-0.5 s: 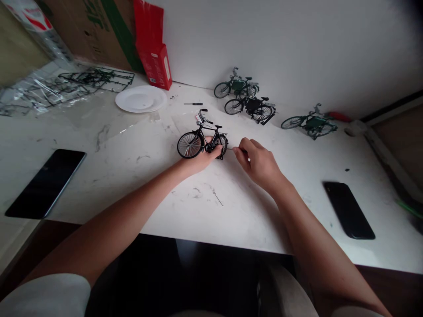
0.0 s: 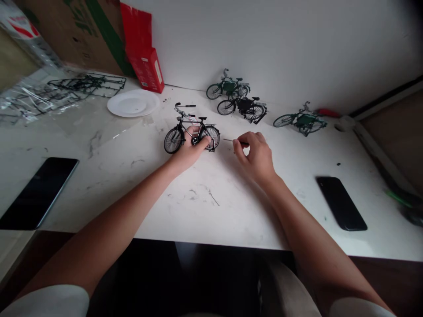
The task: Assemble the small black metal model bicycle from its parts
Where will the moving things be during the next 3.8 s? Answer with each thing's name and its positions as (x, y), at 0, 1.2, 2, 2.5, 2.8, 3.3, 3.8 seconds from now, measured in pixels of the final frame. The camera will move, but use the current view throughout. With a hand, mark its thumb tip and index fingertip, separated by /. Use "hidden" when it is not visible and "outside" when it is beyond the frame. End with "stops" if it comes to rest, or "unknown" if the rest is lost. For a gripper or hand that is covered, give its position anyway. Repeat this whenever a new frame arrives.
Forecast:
black metal model bicycle: (192, 135) (198, 134) (200, 135) (201, 135) (202, 136) (204, 137) (207, 136)
small screwdriver: (235, 142) (232, 151) (232, 148) (234, 146) (235, 146) stops
left hand: (210, 137)/(205, 130) (216, 136)/(213, 133) (217, 138)/(215, 135) (221, 149)/(219, 137) (222, 148)/(218, 137) (222, 147)/(217, 135) (225, 148)/(215, 134)
right hand: (235, 142)/(236, 146) (224, 153)/(219, 148) (227, 144)/(229, 146) (228, 146)/(232, 140) (230, 146)/(232, 140) (231, 146)/(232, 142) (231, 146)/(234, 144)

